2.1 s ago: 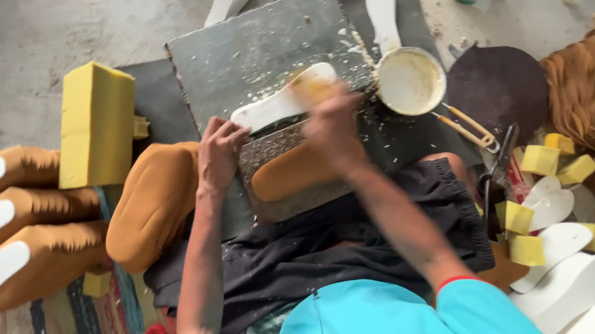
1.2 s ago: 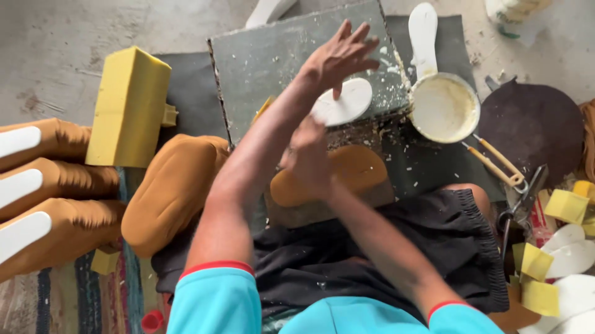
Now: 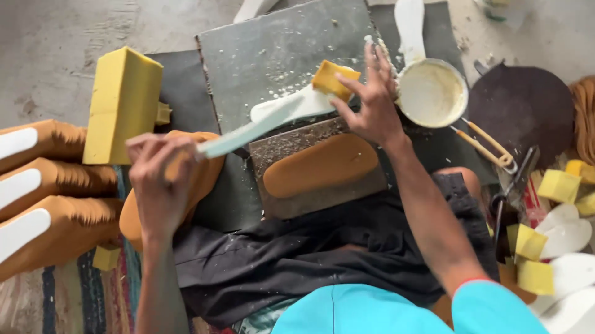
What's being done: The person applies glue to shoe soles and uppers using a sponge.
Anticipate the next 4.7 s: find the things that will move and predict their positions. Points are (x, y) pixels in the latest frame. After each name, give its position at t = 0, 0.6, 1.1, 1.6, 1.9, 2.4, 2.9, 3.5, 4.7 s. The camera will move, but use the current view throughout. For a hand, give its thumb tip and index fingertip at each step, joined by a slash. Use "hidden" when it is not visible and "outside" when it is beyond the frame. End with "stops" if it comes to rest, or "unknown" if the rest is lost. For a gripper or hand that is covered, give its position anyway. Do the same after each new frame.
glue-stained yellow sponge: (335, 80) (332, 77) (332, 77) (332, 77) (332, 77) (332, 77) (332, 77) (332, 77) (433, 72)
white foam insole: (249, 132) (312, 175) (318, 155) (317, 152) (318, 154) (318, 154) (318, 154) hidden hidden
brown sole-shaped sheet: (186, 190) (186, 190) (186, 190) (186, 190) (186, 190) (146, 177) (279, 251) (327, 164) (322, 162)
left hand: (195, 154)/(191, 143) (254, 204)/(252, 200) (273, 169)/(253, 158) (279, 168)/(264, 158) (283, 177)/(290, 156) (148, 139)/(142, 139) (277, 222)/(286, 186) (272, 174)/(266, 160) (267, 124)/(258, 109)
right hand: (332, 103)/(333, 81) (365, 166)/(373, 159) (359, 144)/(372, 136) (354, 168)/(334, 147) (346, 180)/(326, 150) (373, 179)/(373, 180) (318, 207)/(311, 196) (365, 150)/(365, 138) (429, 91)/(440, 64)

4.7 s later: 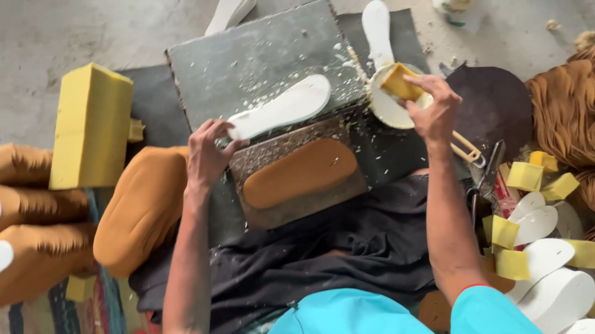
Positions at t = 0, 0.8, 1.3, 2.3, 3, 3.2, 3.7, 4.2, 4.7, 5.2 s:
glue-stained yellow sponge: (402, 83) (277, 95) (271, 88) (271, 117) (315, 87) (313, 97) stops
white foam insole: (281, 109) (281, 109) (281, 109) (281, 109) (238, 127) (227, 160) (307, 183) (301, 175) stops
left hand: (245, 141)/(235, 127) (240, 140)/(245, 129) (234, 148)/(239, 141) (235, 155)/(241, 134) (180, 139)/(181, 131) (164, 186)/(157, 175) (253, 204)/(238, 191) (262, 189)/(246, 182) (265, 190)/(250, 184) (263, 191)/(258, 174)
right hand: (401, 100)/(409, 75) (286, 114)/(279, 93) (285, 110)/(283, 96) (285, 135)/(266, 120) (325, 102)/(324, 83) (314, 122)/(313, 95) (363, 169)/(369, 155) (342, 161)/(355, 149) (342, 187)/(312, 170) (338, 189)/(306, 172)

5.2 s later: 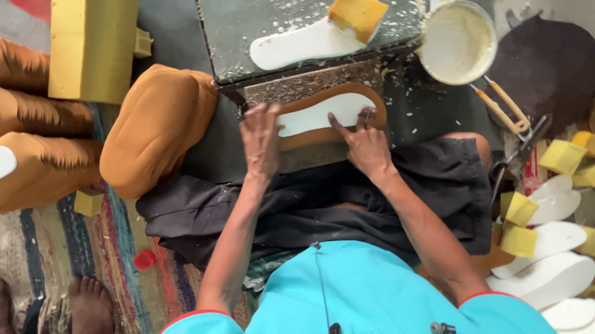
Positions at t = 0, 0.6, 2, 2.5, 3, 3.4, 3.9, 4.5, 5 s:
brown sole-shaped sheet: (149, 130) (149, 130) (133, 120) (187, 141) (342, 175) (365, 130) (334, 114) stops
left hand: (277, 126)/(275, 106) (369, 200)/(367, 196) (138, 122)/(136, 110) (180, 134)/(179, 126) (337, 181)/(353, 157) (290, 157)/(289, 133) (280, 129)/(275, 120) (188, 143)/(198, 144) (197, 152)/(211, 170)
right hand: (359, 137)/(329, 112) (429, 137)/(421, 134) (312, 221)/(312, 221) (323, 212)/(327, 209) (374, 169)/(375, 158) (405, 120)/(406, 112) (375, 113)/(386, 108) (442, 123)/(436, 137) (520, 250)/(534, 250)

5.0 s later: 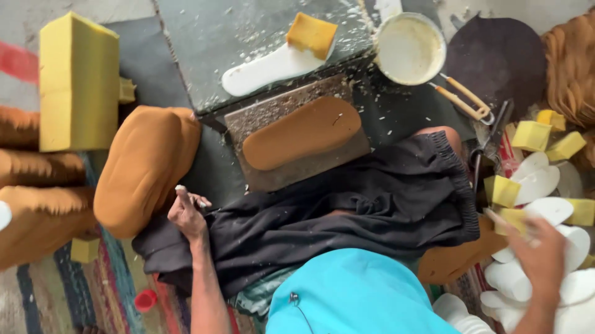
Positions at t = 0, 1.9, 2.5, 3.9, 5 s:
glue-stained yellow sponge: (311, 35) (311, 35) (311, 35) (311, 35) (433, 97)
stack of white foam insoles: hidden (575, 219) (227, 277) (221, 250) (305, 24)
left hand: (180, 187)/(197, 202) (373, 205)/(346, 166) (238, 265)/(203, 251) (227, 243)/(217, 229) (290, 30)/(279, 25)
right hand: (505, 226)/(519, 224) (515, 233)/(539, 224) (282, 258)/(251, 210) (274, 208)/(269, 184) (443, 110)/(428, 95)

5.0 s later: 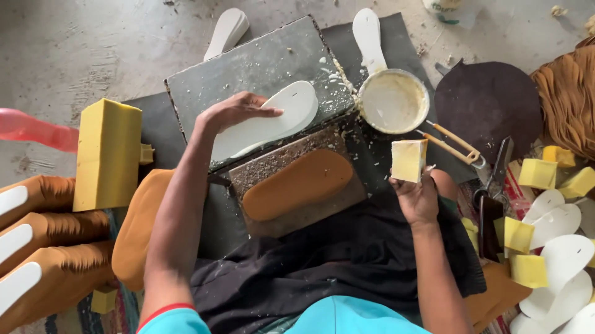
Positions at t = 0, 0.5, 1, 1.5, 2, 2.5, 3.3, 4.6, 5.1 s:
glue-stained yellow sponge: (408, 160) (376, 104) (390, 110) (407, 103) (241, 118) (246, 101) (253, 149) (357, 98) (350, 127)
stack of white foam insoles: (265, 125) (251, 126) (243, 135) stops
white foam insole: (263, 121) (249, 121) (250, 126) stops
left hand: (277, 115)/(272, 110) (222, 173)/(186, 105) (231, 176)/(189, 112) (233, 169)/(197, 120) (220, 158)/(223, 147) (221, 158)/(217, 154) (244, 118)/(245, 94) (232, 159)/(209, 132) (229, 179)/(216, 150)
right hand: (428, 168)/(414, 154) (380, 113)/(380, 100) (396, 117)/(402, 111) (408, 112)/(413, 92) (266, 127)/(257, 116) (273, 111)/(261, 99) (271, 166)/(256, 146) (364, 103)/(375, 85) (361, 130)/(373, 113)

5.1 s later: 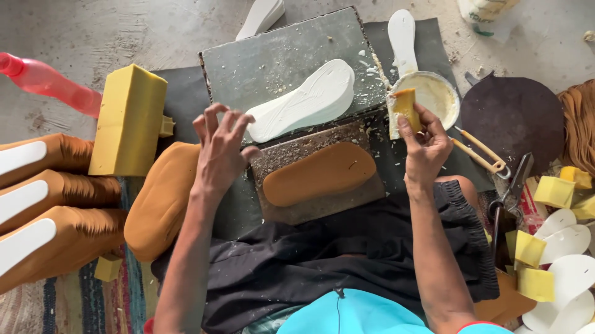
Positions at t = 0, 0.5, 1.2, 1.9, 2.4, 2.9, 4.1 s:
glue-stained yellow sponge: (403, 111) (323, 71) (316, 85) stops
white foam insole: (299, 101) (249, 130) (303, 188) (312, 170) (315, 169) stops
brown sole-shaped sheet: (165, 199) (165, 199) (165, 199) (165, 199) (165, 199) (165, 199) (316, 198)
left hand: (259, 152)/(252, 121) (193, 158)/(189, 147) (246, 211)/(243, 206) (275, 184)/(256, 176) (280, 184)/(262, 175) (285, 189)/(273, 177) (275, 233)/(270, 210)
right hand: (402, 119)/(415, 103) (326, 84)/(333, 60) (353, 178)/(358, 169) (352, 163)/(364, 156) (350, 190)/(330, 162) (345, 197)/(325, 168) (352, 192)/(351, 181)

